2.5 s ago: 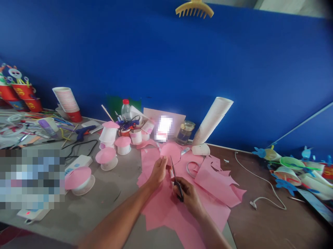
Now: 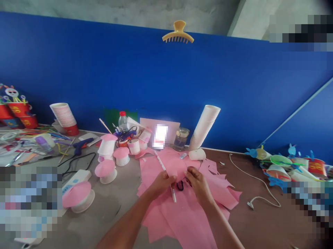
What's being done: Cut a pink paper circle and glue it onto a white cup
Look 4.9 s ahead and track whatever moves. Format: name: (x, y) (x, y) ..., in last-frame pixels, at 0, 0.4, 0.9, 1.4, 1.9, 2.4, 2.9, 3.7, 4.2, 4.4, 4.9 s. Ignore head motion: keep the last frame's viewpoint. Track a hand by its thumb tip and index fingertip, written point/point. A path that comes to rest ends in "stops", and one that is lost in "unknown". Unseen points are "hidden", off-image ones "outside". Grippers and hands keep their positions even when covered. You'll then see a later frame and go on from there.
pink paper circle: (177, 169) (176, 165) (175, 168) (175, 169) (172, 170) (175, 170) (176, 173) (167, 165) (157, 156) (158, 155) (157, 159)
left hand: (177, 176)/(176, 183) (172, 169)/(171, 176) (173, 169)/(174, 173) (176, 171)/(172, 170) (174, 171)/(173, 174) (175, 172)/(174, 176) (172, 173)/(173, 174) (167, 167)/(167, 170) (159, 160)/(162, 166) (160, 161)/(162, 167) (161, 164)/(161, 169)

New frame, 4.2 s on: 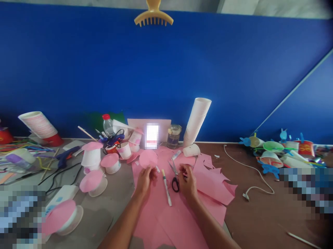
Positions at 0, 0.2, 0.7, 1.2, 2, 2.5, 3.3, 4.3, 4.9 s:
pink paper circle: (148, 160) (149, 159) (148, 164) (155, 173) hidden hidden (166, 190) stops
white glue stick: (176, 155) (176, 155) (174, 152) (178, 152) (173, 184) (169, 183) (166, 179) (178, 175) (167, 178)
left hand: (151, 164)/(155, 170) (152, 165)/(154, 171) (153, 168)/(153, 174) (158, 170)/(159, 182) (170, 188)/(176, 184) (169, 182)/(170, 185) (168, 179)/(166, 181) (153, 166)/(150, 170) (157, 169)/(156, 173)
right hand: (180, 170)/(179, 166) (182, 168)/(181, 164) (178, 158)/(171, 156) (175, 153)/(175, 155) (173, 183)/(168, 188) (170, 184)/(168, 194) (165, 181)/(163, 184) (176, 178)/(176, 178) (170, 182)/(168, 182)

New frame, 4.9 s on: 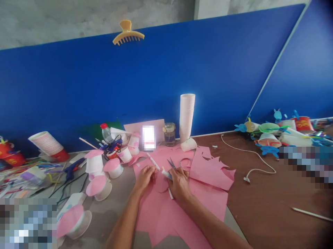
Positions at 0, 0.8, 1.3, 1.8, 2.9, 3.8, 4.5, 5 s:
pink paper circle: (161, 183) (166, 175) (152, 176) (156, 188) (158, 189) (159, 188) stops
white glue stick: (167, 174) (179, 168) (172, 171) (166, 180) (164, 190) (169, 181) (168, 179) (165, 184)
left hand: (155, 166)/(156, 171) (164, 174)/(163, 178) (151, 176)/(151, 172) (155, 179)/(153, 183) (159, 183)/(157, 181) stops
right hand: (170, 177)/(169, 177) (174, 170)/(175, 170) (174, 172)/(171, 167) (169, 182)/(164, 179) (170, 190)/(163, 194) (168, 181)/(169, 175) (169, 176)/(168, 169) (164, 185)/(160, 177)

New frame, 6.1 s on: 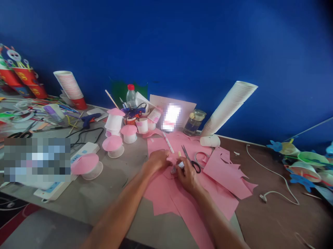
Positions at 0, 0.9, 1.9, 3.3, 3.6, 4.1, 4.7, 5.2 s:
pink paper circle: (171, 166) (172, 167) (173, 162) (178, 160) (180, 162) (187, 154) (189, 156) (188, 157)
white glue stick: (181, 165) (186, 163) (202, 158) hidden hidden hidden hidden hidden
left hand: (171, 164)/(168, 160) (171, 164)/(168, 160) (171, 155)/(167, 156) (176, 153)/(170, 154) (178, 154)/(172, 155) (182, 159)/(176, 161) (188, 158)/(181, 160) (189, 159)/(184, 162)
right hand: (177, 166)/(176, 161) (187, 161)/(187, 160) (205, 159)/(206, 158) (193, 162)/(188, 161) (190, 162)/(190, 167) (196, 159)/(195, 162) (194, 159)/(191, 161) (193, 159)/(190, 166)

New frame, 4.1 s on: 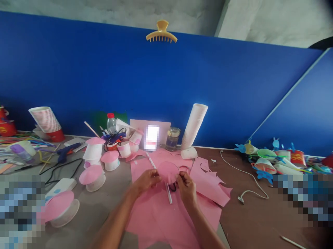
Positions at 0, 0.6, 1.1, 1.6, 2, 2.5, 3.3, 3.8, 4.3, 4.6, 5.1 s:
pink paper circle: (168, 172) (169, 174) (168, 175) (169, 176) (169, 175) (171, 176) (168, 171) (170, 173) (177, 172) (178, 171) (161, 186)
right hand: (176, 174)/(176, 178) (173, 175)/(173, 178) (171, 176)/(171, 184) (170, 177)/(168, 180) (170, 178)/(170, 186) (171, 178)/(171, 182) (177, 173)/(174, 181) (174, 176)/(175, 181) (178, 173)/(182, 184) (181, 172)/(185, 183) (170, 180)/(170, 184)

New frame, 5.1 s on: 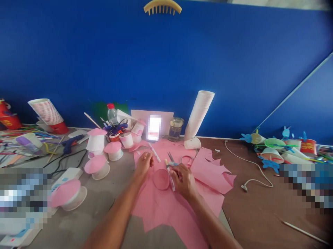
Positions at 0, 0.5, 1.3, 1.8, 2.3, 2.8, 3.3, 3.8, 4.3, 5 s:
white glue stick: (172, 166) (178, 164) (171, 164) (174, 163) (171, 164) (166, 162) (166, 162) (168, 164) stops
right hand: (173, 169)/(173, 173) (183, 166)/(180, 163) (174, 168)/(170, 163) (177, 167)/(173, 164) (173, 169)/(171, 166) (174, 166)/(175, 176) (173, 169)/(173, 171) (172, 170)/(175, 170) (172, 171)/(174, 168) (172, 171)/(173, 167)

